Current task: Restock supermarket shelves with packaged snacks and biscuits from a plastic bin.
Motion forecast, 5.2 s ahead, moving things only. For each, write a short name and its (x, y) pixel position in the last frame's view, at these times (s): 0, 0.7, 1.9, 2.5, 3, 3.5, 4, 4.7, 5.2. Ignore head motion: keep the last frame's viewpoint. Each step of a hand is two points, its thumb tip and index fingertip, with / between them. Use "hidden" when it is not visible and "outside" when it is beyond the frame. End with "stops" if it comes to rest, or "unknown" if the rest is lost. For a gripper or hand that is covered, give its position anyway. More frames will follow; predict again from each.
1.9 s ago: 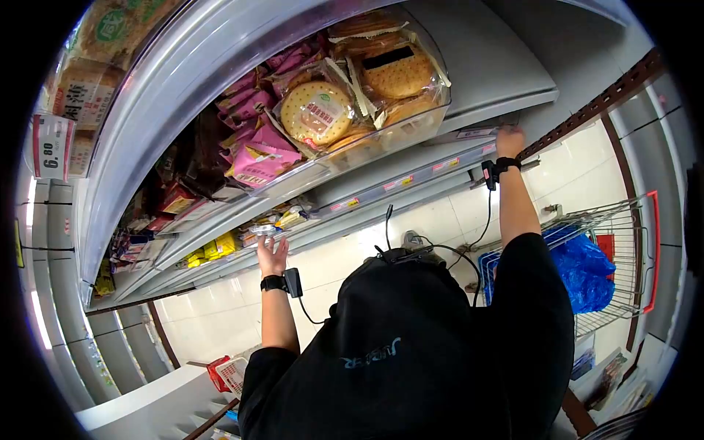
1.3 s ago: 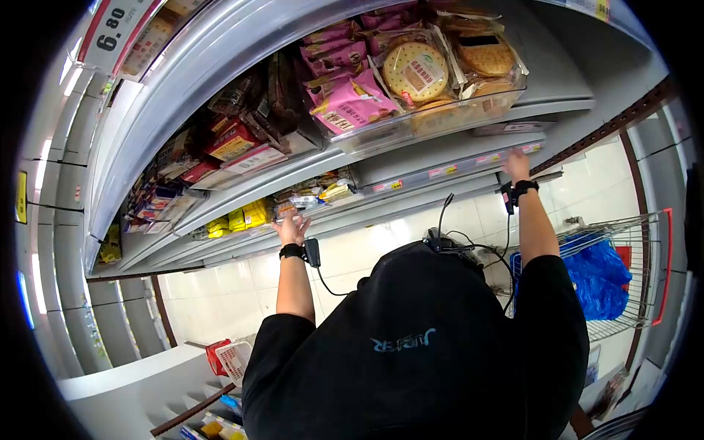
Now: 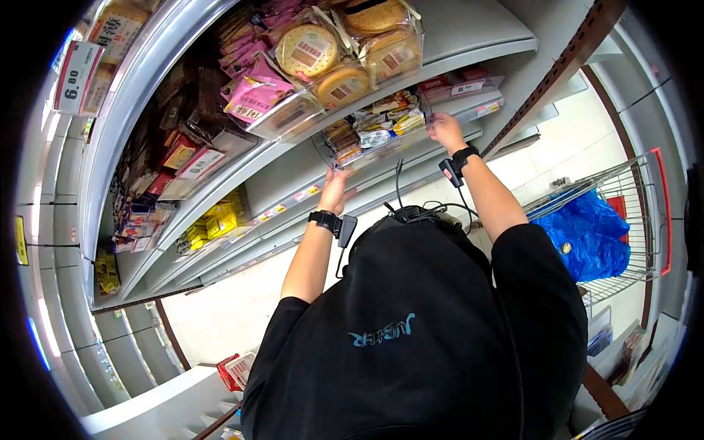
clear bin of yellow snack packs: (218, 221) (218, 221) (214, 208) (260, 175) (285, 156) (279, 160) stops
clear bin of green and brown snack packs: (184, 246) (184, 246) (184, 246) (184, 246) (184, 246) (184, 246) (192, 225) (230, 194) (232, 191)
left hand: (352, 169)/(331, 163) (239, 235)/(244, 232) (203, 222)/(210, 216) (224, 195)/(229, 190) (249, 168)/(256, 162) (203, 231)/(209, 225) (174, 251)/(183, 245) (202, 202)/(207, 196) (195, 205)/(200, 197)
right hand: (432, 119)/(430, 113) (323, 161)/(321, 153) (242, 169)/(246, 162) (301, 137)/(309, 133) (320, 164)/(322, 158) (227, 213)/(231, 209) (208, 203)/(212, 194) (251, 166)/(255, 161) (220, 194)/(224, 192)

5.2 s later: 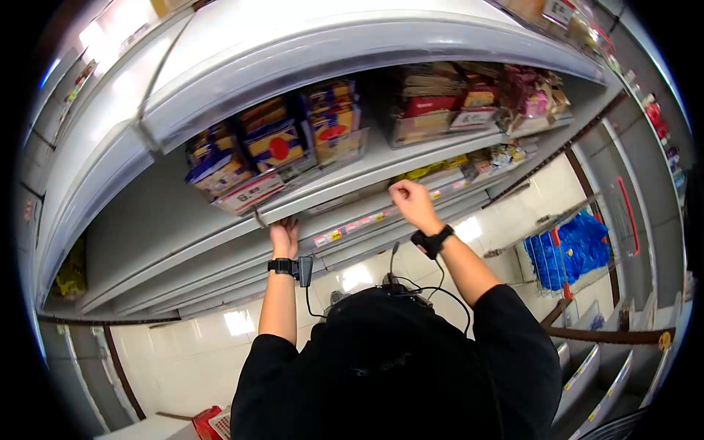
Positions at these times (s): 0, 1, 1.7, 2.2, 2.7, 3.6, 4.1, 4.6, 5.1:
clear bin of blue cracker packs: (277, 148) (279, 144) (295, 139) (339, 122) (392, 104) (419, 96) (411, 98) (400, 103) (424, 86)
clear bin of red and brown biscuit packs: (442, 104) (442, 104) (442, 104) (442, 104) (442, 104) (442, 104) (510, 92) (510, 93) (503, 82)
left hand: (273, 210)/(281, 202) (215, 192)/(217, 169) (229, 180)/(237, 170) (272, 155)/(279, 143) (339, 130)/(336, 116) (368, 113)/(366, 101) (349, 110)/(348, 100) (330, 103)/(330, 90) (360, 94)/(362, 92)
right hand: (393, 188)/(393, 188) (367, 117)/(361, 112) (381, 116)/(381, 105) (422, 105)/(418, 100) (463, 91)/(458, 93) (544, 115)/(544, 113) (539, 95)/(537, 91) (512, 99)/(537, 92) (515, 98)/(520, 88)

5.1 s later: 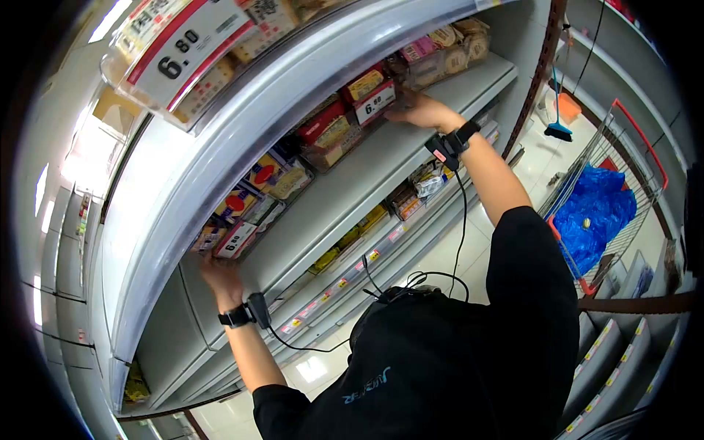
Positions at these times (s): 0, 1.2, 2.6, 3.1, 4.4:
clear bin of blue cracker packs: (251, 203) (252, 212) (231, 216) stops
clear bin of pink packets and round biscuits: (442, 55) (451, 47) (470, 45) stops
left hand: (209, 248)/(215, 237) (279, 308)/(299, 274) (190, 270)/(194, 256) (194, 281)/(205, 270) (403, 212)/(413, 214)
right hand: (387, 115)/(403, 84) (469, 70)/(466, 71) (494, 134)/(489, 130) (474, 116)/(464, 121) (451, 160)/(449, 181)

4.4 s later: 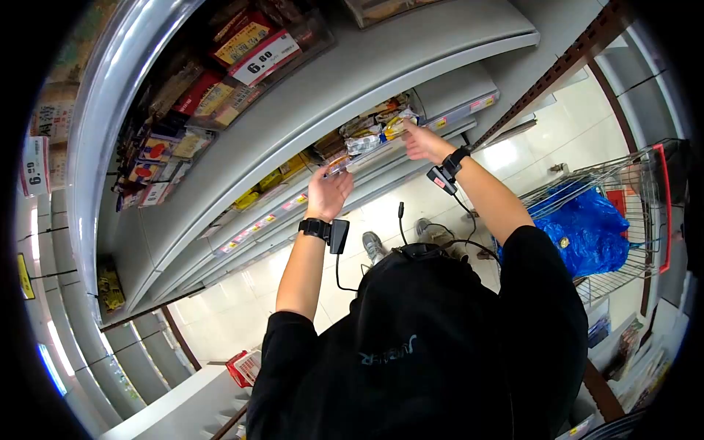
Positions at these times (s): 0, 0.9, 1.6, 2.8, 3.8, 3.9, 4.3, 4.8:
clear bin of mixed silver, brown and yellow snacks: (365, 134) (363, 124) hidden (351, 103) (351, 103) (351, 103) hidden hidden
left hand: (326, 164)/(344, 165) (320, 148)/(327, 145) (306, 161)/(318, 156) (211, 237)/(218, 228) (209, 309)/(212, 297) (213, 332)/(215, 321) (218, 383)/(217, 378) (169, 372)/(169, 369)
right hand: (404, 116)/(404, 135) (401, 104)/(393, 111) (369, 128)/(364, 128) (275, 180)/(276, 171) (206, 274)/(201, 256) (200, 285)/(194, 269) (174, 312)/(171, 306) (127, 323)/(124, 316)

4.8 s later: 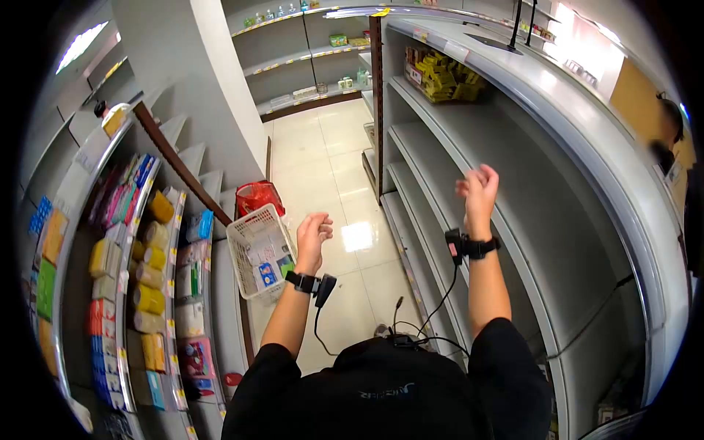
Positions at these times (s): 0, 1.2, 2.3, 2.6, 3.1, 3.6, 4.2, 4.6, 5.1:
clear bin of yellow and brown wafer packs: (443, 77) (445, 92) (458, 93) (462, 99) (488, 116) (489, 107) (500, 109) stops
left hand: (321, 215)/(327, 215) (405, 79)/(403, 80) (423, 71)/(439, 79) (432, 75)/(445, 82) (462, 86)/(471, 88) (457, 81)/(469, 81) (468, 89)/(477, 88) (515, 113)/(526, 112) (544, 121)/(555, 125)
right hand: (470, 172)/(479, 166) (474, 93)/(486, 89) (473, 82)/(480, 88) (453, 95)/(474, 91) (497, 114)/(525, 108) (501, 122)/(519, 115) (612, 178)/(634, 186) unknown

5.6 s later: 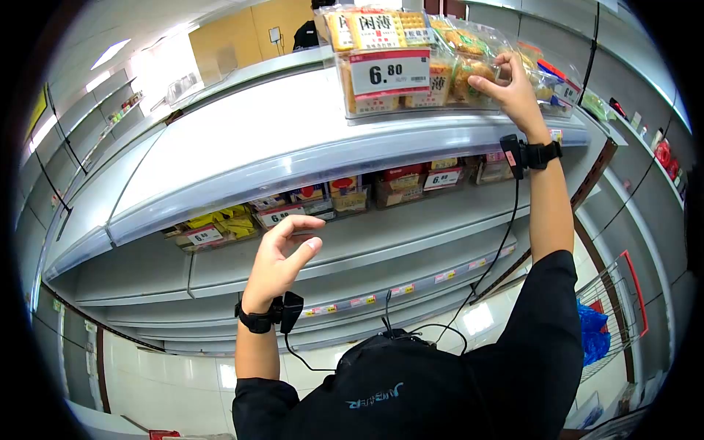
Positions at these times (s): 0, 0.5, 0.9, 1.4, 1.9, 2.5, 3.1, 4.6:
clear bin of soda crackers and green-label biscuits: (416, 64) (410, 66) (398, 70) (390, 74) (390, 71) (395, 73) (439, 98) (449, 143)
left hand: (319, 240)/(321, 221) (322, 227)/(327, 212) (327, 204)/(328, 187) (327, 186)/(318, 153) (329, 222)/(322, 193) (339, 229)/(334, 201) (336, 198)/(313, 157) (293, 213)/(284, 147)
right hand: (474, 76)/(493, 60) (478, 77)/(503, 72) (481, 61)/(502, 62) (503, 71)/(497, 83) (495, 56)/(472, 68) (505, 63)/(479, 78) (559, 101)/(526, 101) (614, 206)/(579, 164)

